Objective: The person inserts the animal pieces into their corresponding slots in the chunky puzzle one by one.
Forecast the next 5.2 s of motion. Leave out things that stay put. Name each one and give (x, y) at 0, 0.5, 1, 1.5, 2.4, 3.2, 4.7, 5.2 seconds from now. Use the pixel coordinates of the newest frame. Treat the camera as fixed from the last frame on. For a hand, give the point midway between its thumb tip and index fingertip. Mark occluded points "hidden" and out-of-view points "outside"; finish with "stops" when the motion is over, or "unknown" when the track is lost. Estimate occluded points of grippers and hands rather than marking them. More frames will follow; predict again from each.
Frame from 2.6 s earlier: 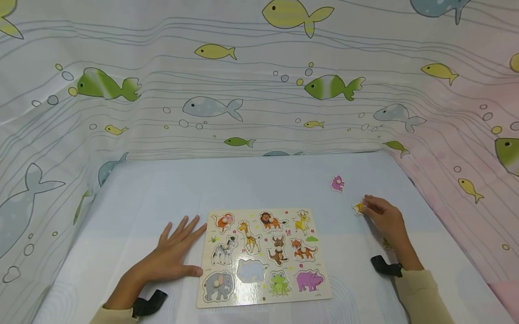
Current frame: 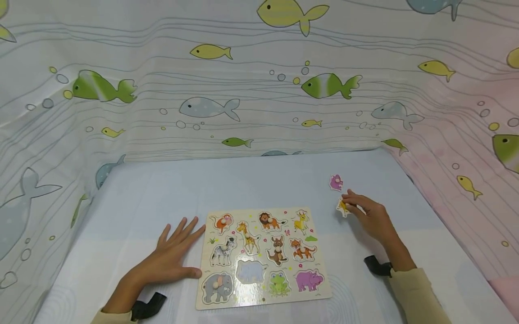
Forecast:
yellow deer puzzle piece: (344, 208) (326, 212) (309, 216) (303, 218) (301, 221) stops
right hand: (341, 204) (322, 210) (305, 214) (298, 217) (296, 221) stops

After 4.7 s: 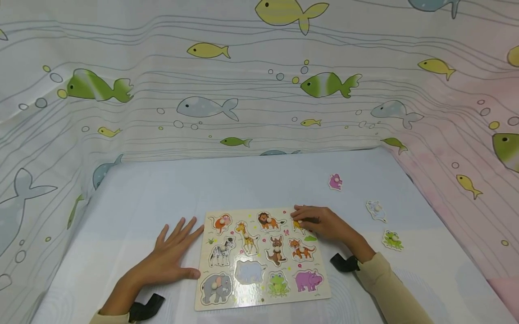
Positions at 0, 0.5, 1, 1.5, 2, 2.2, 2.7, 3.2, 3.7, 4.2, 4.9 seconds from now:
right hand: (292, 225) (292, 222) (295, 212) (311, 209) (340, 203) (357, 198) (376, 199) (380, 199) (378, 202) (374, 205) (371, 208)

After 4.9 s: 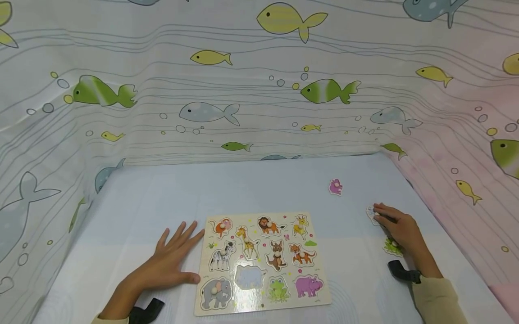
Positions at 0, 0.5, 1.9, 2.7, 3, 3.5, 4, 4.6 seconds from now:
pale blue hippo puzzle piece: (374, 214) (375, 214) (340, 217) (291, 234) (274, 244) (256, 258) (251, 264) (249, 270)
right hand: (371, 213) (372, 212) (336, 217) (286, 233) (270, 245) (251, 258) (244, 264) (240, 271)

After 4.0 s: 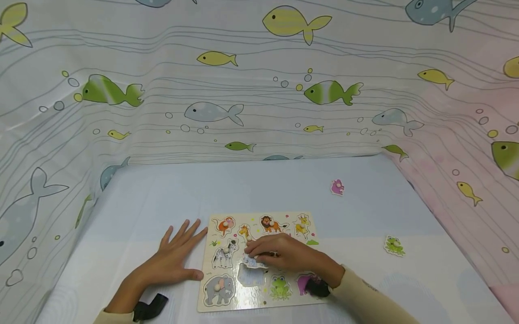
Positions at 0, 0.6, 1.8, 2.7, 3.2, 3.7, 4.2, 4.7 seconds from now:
pale blue hippo puzzle piece: (255, 261) (252, 267) (251, 274) stops
right hand: (248, 261) (243, 268) (244, 279) (244, 280) (244, 279) (253, 257) (306, 201) (332, 182)

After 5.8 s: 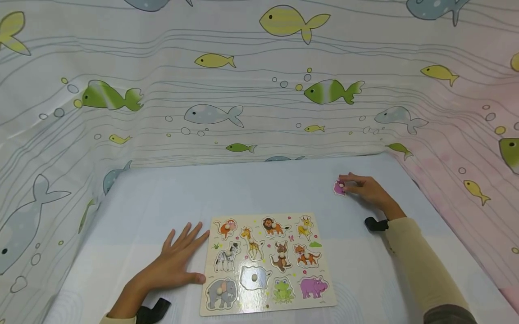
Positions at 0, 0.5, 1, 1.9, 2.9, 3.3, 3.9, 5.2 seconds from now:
purple rhino puzzle piece: (341, 187) (340, 187) (340, 188) (343, 185) (331, 194) (323, 208) (313, 232) (307, 267)
right hand: (337, 185) (335, 186) (336, 186) (339, 182) (329, 191) (322, 206) (311, 231) (304, 268)

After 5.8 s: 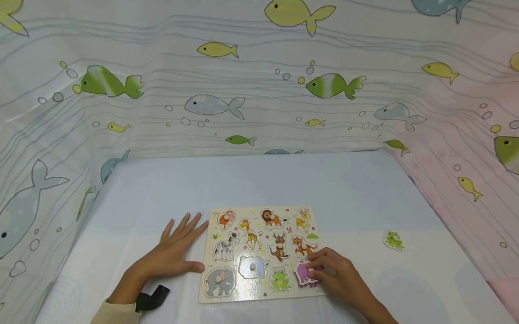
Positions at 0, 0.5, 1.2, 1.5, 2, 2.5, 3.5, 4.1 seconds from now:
right hand: (303, 274) (304, 278) (304, 281) (303, 280) (302, 277) (317, 267) (392, 236) (401, 233)

